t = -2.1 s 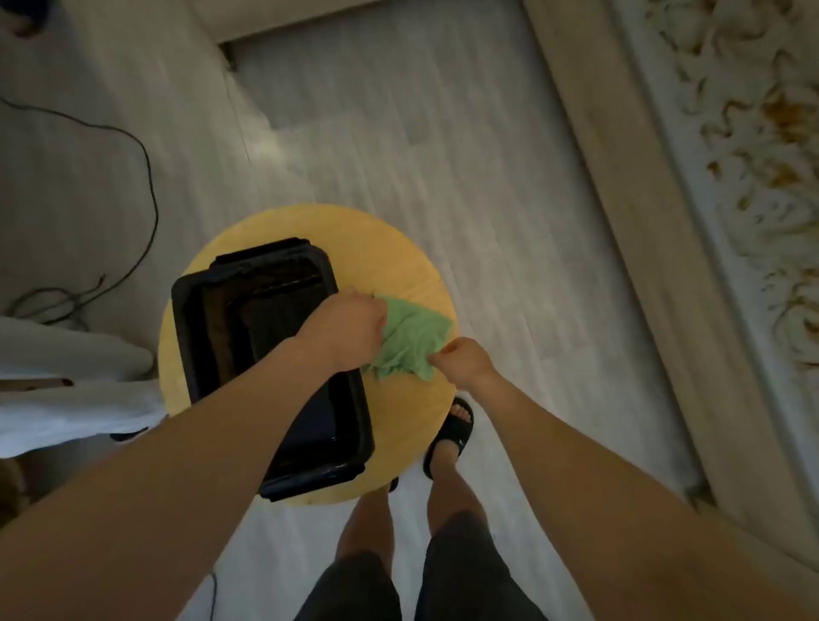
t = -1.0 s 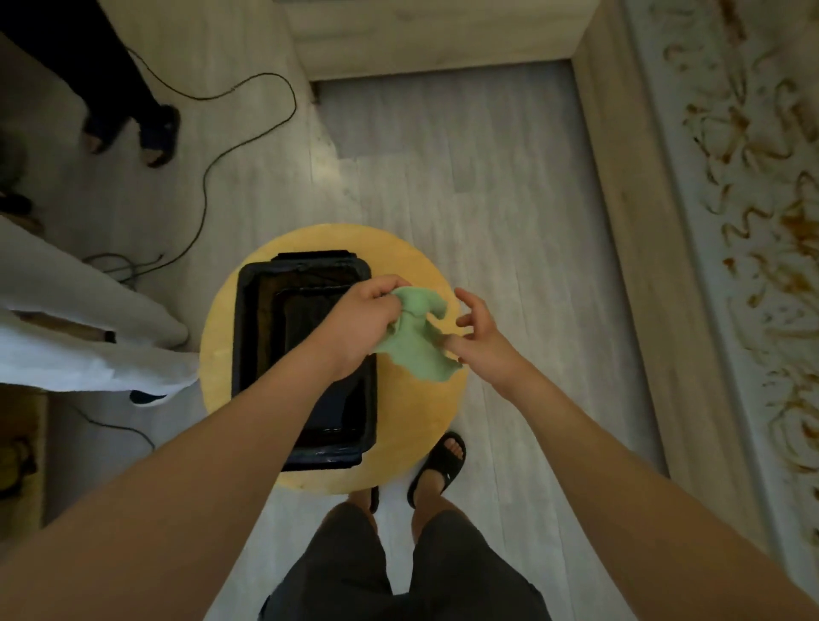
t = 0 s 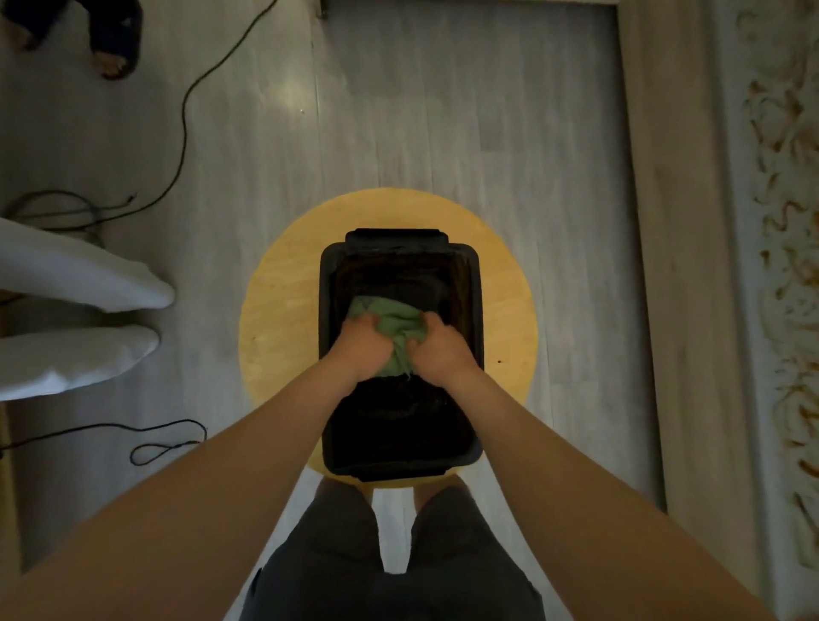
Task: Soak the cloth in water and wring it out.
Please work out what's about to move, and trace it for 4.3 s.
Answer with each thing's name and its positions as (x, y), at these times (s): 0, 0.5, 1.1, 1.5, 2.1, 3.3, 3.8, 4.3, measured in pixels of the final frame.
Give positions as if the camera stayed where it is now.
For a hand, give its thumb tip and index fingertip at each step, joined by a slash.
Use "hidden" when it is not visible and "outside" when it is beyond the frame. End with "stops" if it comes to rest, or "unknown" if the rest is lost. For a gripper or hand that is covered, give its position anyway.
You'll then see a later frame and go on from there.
left hand: (393, 332)/(391, 332) (377, 324)/(379, 327) (384, 305)/(398, 321) (382, 324)/(389, 323) (397, 331)/(400, 322) (381, 321)/(400, 328) (385, 327)/(402, 328) (376, 307)/(388, 312)
right hand: (408, 334)/(420, 317) (400, 337)/(397, 335) (413, 319)/(408, 332) (406, 338)/(406, 338) (403, 311)/(403, 333) (380, 328)/(369, 354) (394, 314)/(399, 330) (394, 299)/(412, 306)

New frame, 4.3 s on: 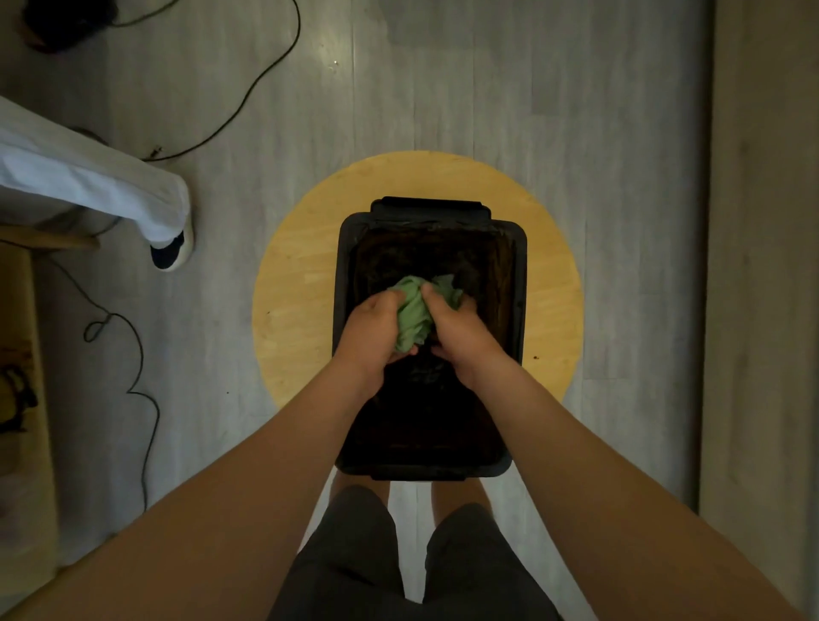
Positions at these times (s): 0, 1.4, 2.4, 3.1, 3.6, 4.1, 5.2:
green cloth: (415, 311) (415, 314) (430, 324) (407, 339) (415, 324) (416, 366) (425, 341)
left hand: (402, 291)/(415, 297) (392, 283)/(405, 292) (435, 312)/(440, 320) (417, 304)/(434, 316) (400, 323)/(403, 311) (409, 318)/(426, 334) (419, 321)/(416, 323)
right hand: (423, 283)/(443, 290) (445, 350)/(444, 331) (417, 327)/(412, 354) (410, 325)/(406, 351) (431, 311)/(443, 313) (426, 310)/(427, 324) (413, 357)/(433, 295)

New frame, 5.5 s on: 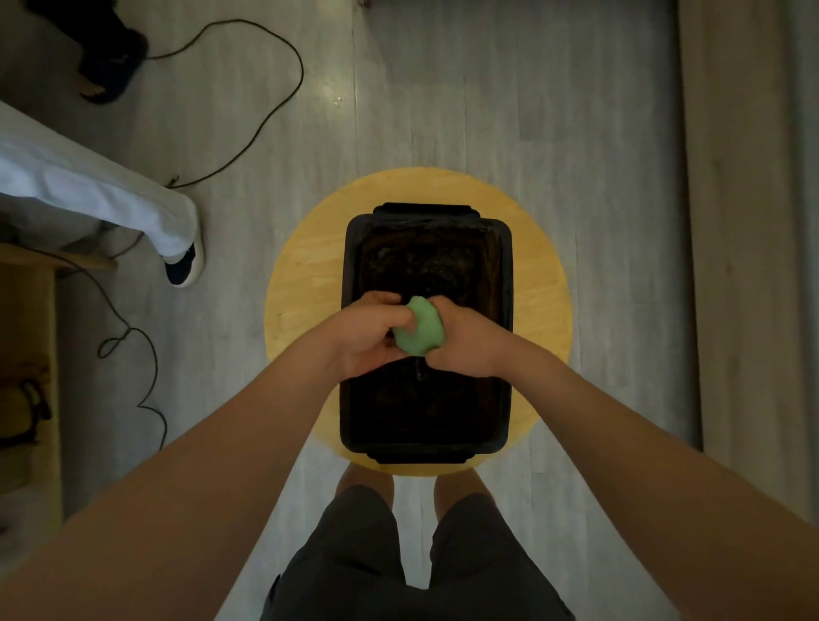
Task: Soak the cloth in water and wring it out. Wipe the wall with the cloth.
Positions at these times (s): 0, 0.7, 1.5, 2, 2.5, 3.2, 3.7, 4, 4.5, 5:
green cloth: (421, 327) (420, 335) (415, 339) (432, 339) (423, 333) (429, 336) (427, 341) (426, 344) (423, 349) (638, 259)
left hand: (418, 326)/(418, 307) (408, 351)/(405, 348) (445, 351)/(452, 352) (420, 352)/(409, 349) (409, 365)/(405, 335) (424, 366)/(404, 358) (416, 318)/(410, 319) (417, 309)/(412, 317) (398, 373)/(401, 321) (680, 247)/(613, 233)
right hand: (426, 359)/(419, 309) (419, 349)/(429, 347) (434, 306)/(427, 292) (424, 343)/(439, 344) (424, 354)/(425, 335) (445, 327)/(447, 325) (435, 342)/(440, 349) (437, 357)/(442, 348) (423, 380)/(424, 352) (656, 262)/(633, 269)

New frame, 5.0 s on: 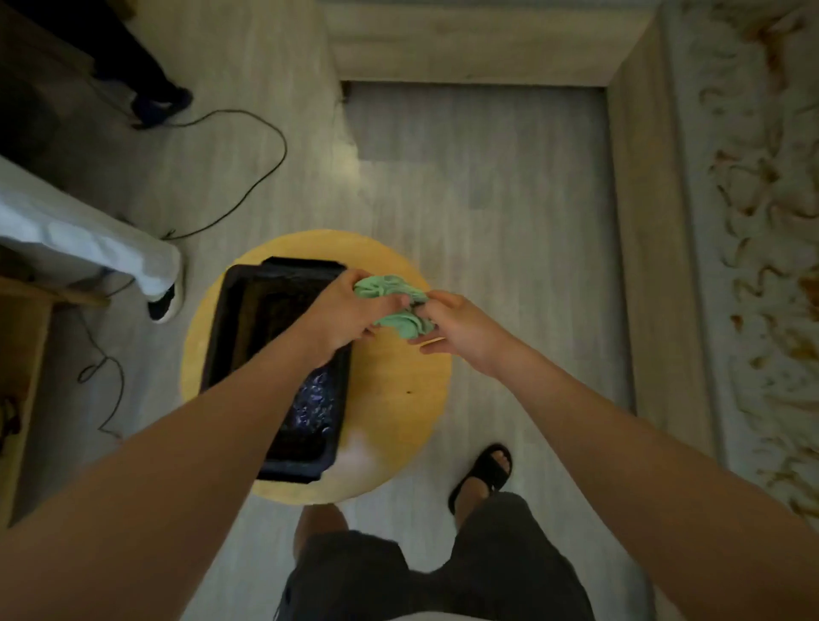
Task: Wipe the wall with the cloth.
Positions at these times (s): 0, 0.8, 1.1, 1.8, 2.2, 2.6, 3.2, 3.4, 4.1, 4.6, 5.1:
green cloth: (398, 305) (729, 41) outside outside outside outside outside outside outside outside outside
left hand: (411, 296)/(381, 285) (736, 20)/(722, 15) outside outside outside outside outside outside outside outside outside
right hand: (415, 308)/(404, 313) (768, 27)/(733, 54) outside outside outside outside outside outside outside outside outside

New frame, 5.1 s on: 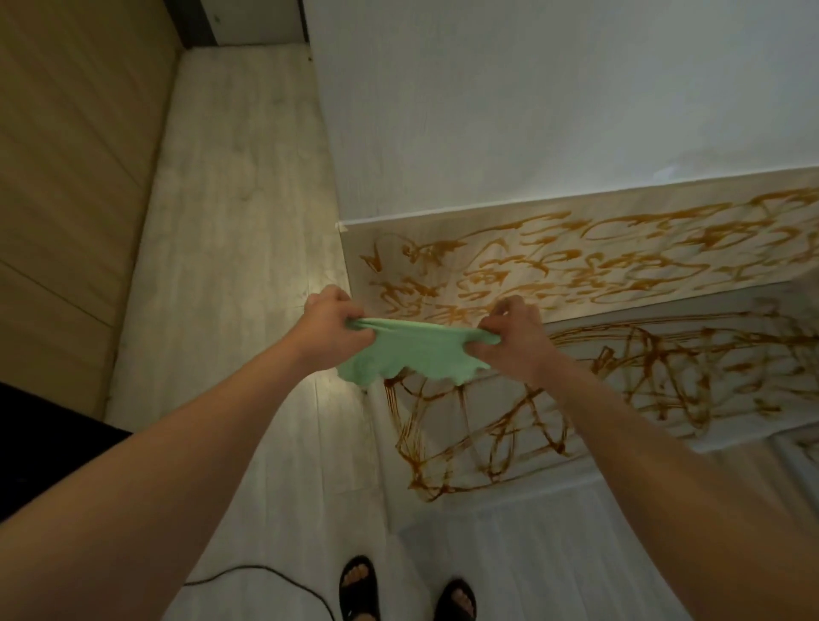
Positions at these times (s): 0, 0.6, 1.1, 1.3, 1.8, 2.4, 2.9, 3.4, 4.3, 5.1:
green cloth: (415, 350) (423, 289) (393, 282) (393, 274) (391, 323) (393, 322) (396, 343) (409, 340) (438, 299) (435, 257)
left hand: (372, 331)/(368, 329) (342, 258)/(348, 276) (343, 274)/(351, 283) (351, 286)/(352, 296) (355, 310)/(357, 316) (363, 318)/(357, 326) (361, 317)/(355, 329) (363, 314)/(356, 326) (385, 291)/(376, 280) (399, 253)/(390, 219)
right hand: (467, 347)/(473, 344) (430, 290)/(432, 278) (379, 303)/(379, 289) (380, 279)/(386, 266) (383, 342)/(382, 325) (395, 332)/(390, 322) (399, 346)/(406, 340) (416, 330)/(436, 326) (413, 306)/(428, 291) (415, 262)/(430, 244)

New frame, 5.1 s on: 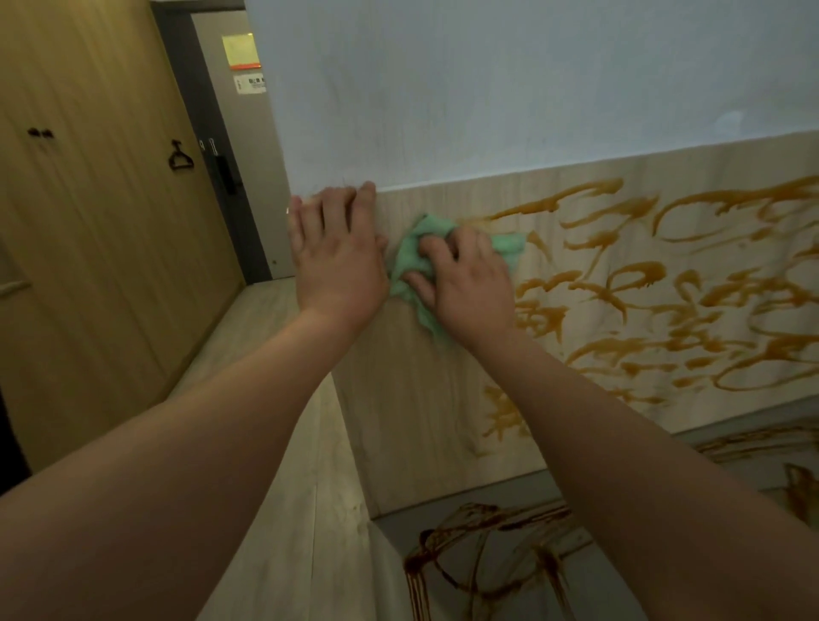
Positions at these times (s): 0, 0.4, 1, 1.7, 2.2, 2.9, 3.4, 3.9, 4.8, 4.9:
green cloth: (440, 262) (556, 231) (565, 235) (531, 326) (464, 404) (555, 425) (508, 355) (616, 237) (689, 290) (663, 314)
left hand: (380, 239)/(359, 185) (439, 228)/(445, 173) (470, 225)/(459, 175) (464, 230)/(457, 174) (467, 231)/(459, 173) (466, 230)/(458, 173) (462, 230)/(457, 175) (506, 222)/(533, 145) (567, 215)/(603, 146) (567, 216)/(603, 147)
right hand: (410, 270)/(431, 247) (544, 211)/(571, 211) (562, 227)/(589, 205) (516, 330)/(545, 315) (463, 401)/(483, 382) (527, 415)/(561, 423) (533, 338)/(544, 340) (571, 248)/(601, 212) (667, 277)/(698, 268) (631, 298)/(663, 287)

